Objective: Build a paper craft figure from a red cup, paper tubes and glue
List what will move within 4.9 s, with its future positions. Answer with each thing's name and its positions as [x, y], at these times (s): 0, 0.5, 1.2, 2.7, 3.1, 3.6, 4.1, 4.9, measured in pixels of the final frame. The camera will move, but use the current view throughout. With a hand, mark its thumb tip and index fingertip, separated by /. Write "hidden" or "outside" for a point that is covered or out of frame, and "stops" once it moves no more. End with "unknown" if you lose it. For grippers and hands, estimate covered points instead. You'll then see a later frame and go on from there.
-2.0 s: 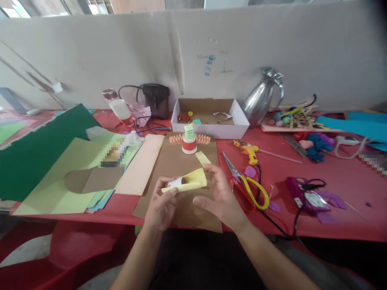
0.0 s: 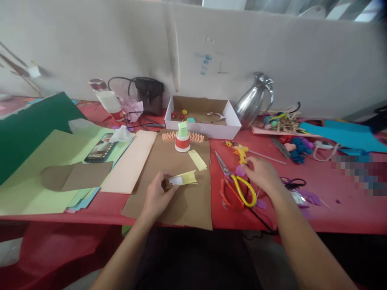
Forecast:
yellow hot glue gun: [240, 151] [242, 147] [195, 170] [183, 172] [184, 174] [195, 176] [215, 166] [250, 156]
left hand: [176, 186]/[172, 178] [176, 185]/[173, 175] [176, 186]/[173, 173] [177, 186]/[172, 171] [176, 187]/[171, 170] [177, 186]/[171, 171] [176, 185]/[169, 170] [171, 185]/[171, 173]
right hand: [241, 164]/[242, 162] [243, 152]/[243, 151] [206, 180]/[205, 175] [195, 178]/[195, 172] [196, 182]/[196, 174] [201, 186]/[200, 176] [218, 173]/[217, 167] [248, 157]/[251, 155]

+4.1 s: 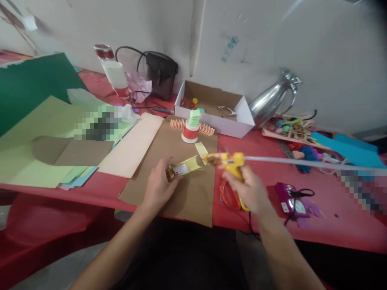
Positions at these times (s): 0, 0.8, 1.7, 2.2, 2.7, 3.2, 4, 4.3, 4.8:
yellow paper piece with white tube: [184, 168] [185, 169] [186, 168] [178, 170] [175, 172] [170, 171] [173, 165] [173, 165] [169, 163]
yellow hot glue gun: [230, 162] [260, 158] stops
left hand: [179, 175]/[174, 158] [175, 175]/[177, 162] [174, 174]/[163, 156] [180, 163]/[182, 160] [179, 160]/[178, 164] [162, 178]/[163, 174] [165, 174]/[165, 177] [166, 175]/[167, 177] [162, 170]/[163, 172]
right hand: [228, 170]/[227, 163] [257, 158]/[261, 156] [188, 174]/[190, 168] [199, 178]/[199, 171] [228, 179]/[226, 176] [201, 192]/[198, 192] [189, 174]/[192, 172] [190, 170]/[195, 166] [192, 174]/[194, 166]

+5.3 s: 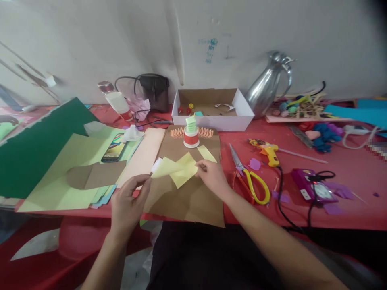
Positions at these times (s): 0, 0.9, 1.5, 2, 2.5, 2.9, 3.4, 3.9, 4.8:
yellow paper piece with white tube: [164, 168] [191, 191] [192, 193] [192, 192] [194, 194] [195, 196] [197, 193] stops
yellow rectangular paper sheet: [185, 171] [181, 156] stops
yellow hot glue gun: [268, 149] [268, 149] [268, 149] [267, 148] [284, 131] [243, 163] [224, 178] [222, 180] [215, 173]
left hand: [149, 181]/[150, 181] [183, 207]/[187, 203] [185, 206]/[189, 202] [178, 185]/[183, 181] [179, 190]/[186, 186] [179, 189]/[186, 184] [184, 198]/[193, 192] stops
right hand: [200, 169]/[194, 167] [212, 208]/[200, 193] [234, 181]/[225, 178] [273, 154]/[272, 153] [279, 148]/[277, 141] [244, 179]/[241, 169] [229, 186]/[224, 183] [225, 184]/[228, 186] [219, 179]/[216, 173]

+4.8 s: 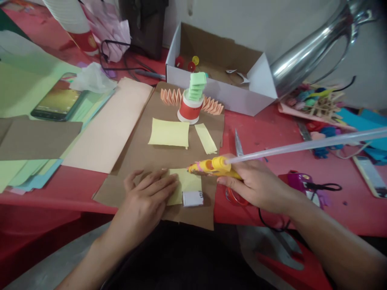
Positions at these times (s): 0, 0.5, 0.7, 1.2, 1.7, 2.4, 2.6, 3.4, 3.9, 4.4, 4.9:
yellow paper piece with white tube: [185, 187] [185, 187] [185, 186] [183, 188] [184, 183] [185, 182] [185, 180] [184, 176] [184, 181] [186, 181] [187, 179]
yellow hot glue gun: [215, 167] [223, 180] [225, 177] [262, 138] [259, 144] stops
left hand: [164, 193]/[181, 185] [165, 192]/[180, 186] [166, 193]/[182, 185] [170, 202]/[178, 197] [170, 196]/[176, 195] [180, 190]/[186, 179] [179, 187]/[185, 178] [177, 180]/[180, 170] [175, 185]/[186, 174] [179, 183]/[187, 172] [177, 181]/[187, 175]
right hand: [220, 177]/[215, 166] [229, 186]/[231, 185] [231, 188]/[232, 185] [266, 138]/[266, 148] [203, 211]/[198, 187] [203, 188]/[196, 179] [202, 186]/[194, 176] [197, 181]/[193, 170] [199, 187]/[190, 176] [196, 187]/[189, 178] [196, 187]/[189, 173]

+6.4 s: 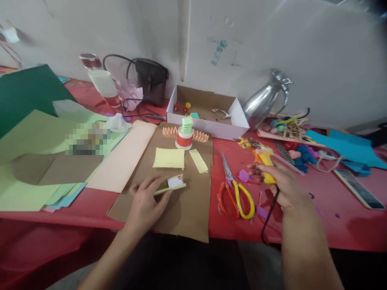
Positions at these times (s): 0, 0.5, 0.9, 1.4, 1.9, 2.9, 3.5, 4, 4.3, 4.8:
yellow hot glue gun: [259, 153] [211, 186] [200, 189] [195, 193] [197, 192] [202, 191] [203, 203] [206, 200] [212, 193] [223, 179]
left hand: [168, 189]/[170, 177] [168, 191]/[170, 181] [168, 192]/[171, 184] [168, 192]/[170, 186] [167, 192]/[169, 187] [169, 193]/[171, 188] [169, 194]/[172, 188] [171, 192]/[171, 186] stops
right hand: [255, 165]/[253, 161] [209, 199]/[207, 193] [198, 200]/[197, 191] [195, 203]/[195, 194] [197, 201]/[197, 193] [199, 199]/[196, 191] [201, 210]/[196, 200] [207, 207]/[202, 199] [209, 202]/[205, 193] [221, 187]/[218, 184]

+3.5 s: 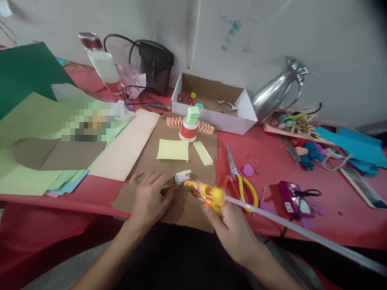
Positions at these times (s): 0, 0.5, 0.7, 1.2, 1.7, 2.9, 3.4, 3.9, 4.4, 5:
yellow hot glue gun: [207, 193] [211, 191] [217, 184] [228, 171] [246, 153] [247, 155] [247, 155] [247, 155] [247, 155] [250, 153]
narrow yellow paper strip: [203, 153] [203, 153] [203, 153] [203, 153] [203, 153] [172, 176] [173, 176] [174, 175] [173, 173] [179, 175]
left hand: [172, 184]/[175, 178] [174, 182]/[174, 176] [173, 181]/[174, 175] [173, 181]/[174, 173] [171, 179]/[174, 171] [170, 182]/[172, 177] [170, 181]/[167, 168] [170, 181]/[176, 168] [173, 180]/[179, 173] [172, 182]/[180, 177]
right hand: [205, 200]/[200, 191] [211, 198]/[205, 190] [213, 193]/[209, 184] [226, 179]/[223, 175] [247, 151]/[247, 153] [194, 188]/[185, 183] [191, 188]/[184, 184] [189, 186]/[184, 181] [186, 186]/[182, 181] [244, 163]/[242, 158]

